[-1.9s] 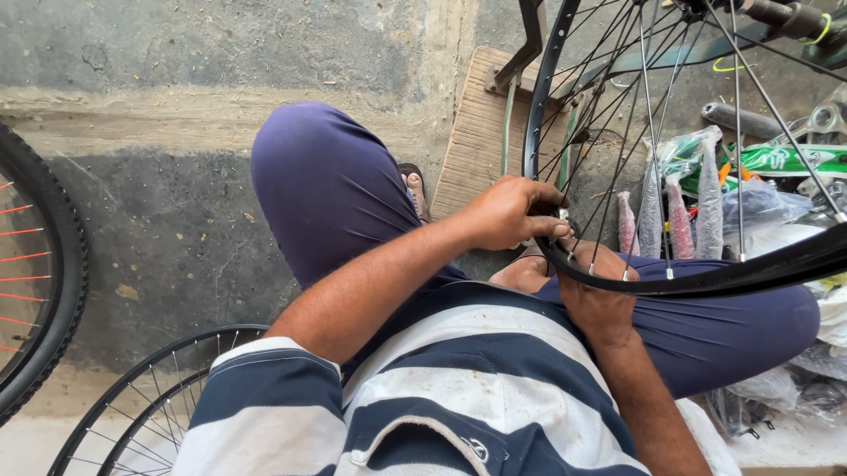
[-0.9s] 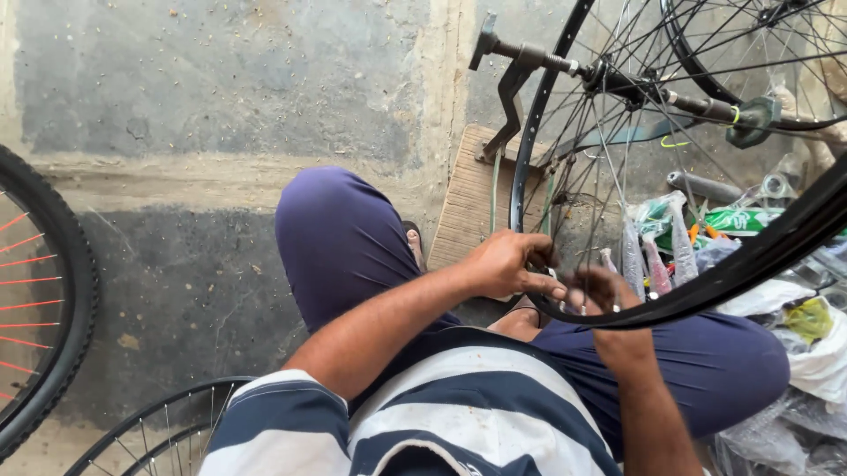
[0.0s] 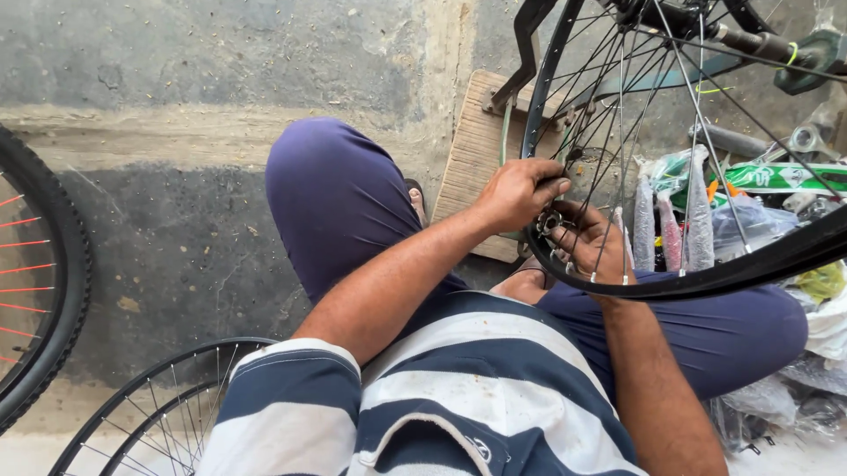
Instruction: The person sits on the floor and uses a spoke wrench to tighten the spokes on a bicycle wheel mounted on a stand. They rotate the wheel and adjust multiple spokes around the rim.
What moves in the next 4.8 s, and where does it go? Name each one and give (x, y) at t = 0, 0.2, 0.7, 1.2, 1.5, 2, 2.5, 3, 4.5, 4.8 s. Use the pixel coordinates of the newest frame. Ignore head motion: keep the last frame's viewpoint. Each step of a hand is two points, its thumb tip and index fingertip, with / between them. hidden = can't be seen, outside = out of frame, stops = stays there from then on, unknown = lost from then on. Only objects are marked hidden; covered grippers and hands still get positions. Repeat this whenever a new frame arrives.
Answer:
black spoked bicycle wheel without tire: (682, 99) (682, 98) (680, 93) (691, 73) (682, 87) (676, 102) (678, 99) (682, 95) (675, 68) (664, 66)
small round metal spoke wrench: (549, 222) (550, 218) (558, 236) (554, 223) (553, 224) (551, 225) (547, 220) (554, 239) (541, 239) (515, 218)
left hand: (566, 185)/(560, 175) (570, 184)/(563, 174) (562, 238)/(574, 226) (557, 212)/(542, 191) (594, 199)/(566, 132) (582, 200)/(568, 121) (577, 195)/(564, 123) (603, 196)/(577, 131) (572, 193)/(552, 136) (557, 168)/(542, 136)
right hand: (556, 230)/(555, 207) (548, 231)/(558, 212) (558, 266)/(563, 254) (560, 221)/(557, 209) (564, 208)/(558, 207) (563, 229)/(559, 216) (551, 221)/(547, 210) (555, 223)/(569, 208) (537, 244)/(525, 221) (517, 219)/(510, 198)

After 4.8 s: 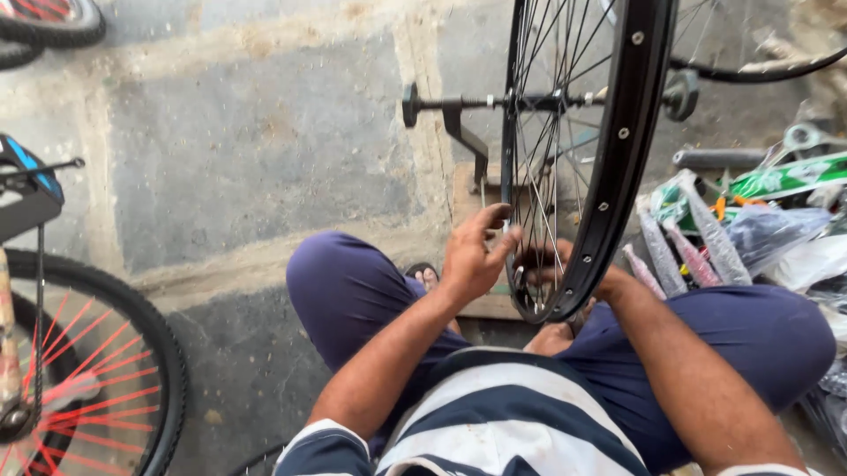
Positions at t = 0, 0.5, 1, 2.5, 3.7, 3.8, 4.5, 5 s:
black spoked bicycle wheel without tire: (582, 126) (593, 164) (589, 169) (618, 126) (599, 151) stops
small round metal spoke wrench: (523, 276) (569, 225) (559, 245) hidden hidden hidden hidden hidden
left hand: (523, 225)/(509, 202) (515, 320)/(520, 298) (540, 344)/(534, 320) (555, 268)/(543, 245) (550, 285)/(559, 265) (552, 285)/(559, 264) (557, 287)/(546, 266) (554, 284)/(553, 266)
right hand: (524, 277)/(515, 259) (574, 226)/(577, 209) (564, 245)/(562, 229) (548, 303)/(545, 294) (576, 322)/(580, 308) (578, 322)/(584, 307) (576, 322)/(581, 307) (572, 321)/(576, 305)

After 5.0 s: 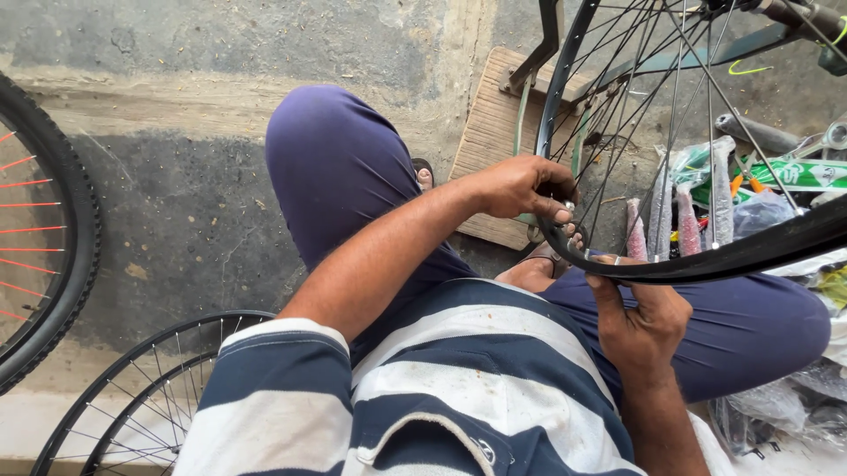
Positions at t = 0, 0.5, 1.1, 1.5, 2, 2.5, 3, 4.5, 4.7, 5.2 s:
small round metal spoke wrench: hidden hidden (582, 208) (586, 207) (574, 208) (565, 211) (574, 208) (567, 207) (562, 205) (559, 198)
left hand: (568, 222)/(570, 202) (585, 202)/(570, 187) (589, 176)/(587, 163) (591, 175)/(590, 161) (594, 175)/(592, 165) (594, 174)/(592, 162) (591, 175)/(590, 164) (598, 184)/(594, 111) (597, 183)/(591, 112) (598, 167)/(586, 115)
right hand: (589, 270)/(601, 255) (597, 257)/(599, 236) (589, 216)/(587, 204) (589, 215)/(586, 195) (577, 205)/(583, 194) (573, 213)/(577, 197) (584, 203)/(575, 192) (570, 211)/(572, 194) (566, 207)/(565, 197) (542, 200)/(559, 195)

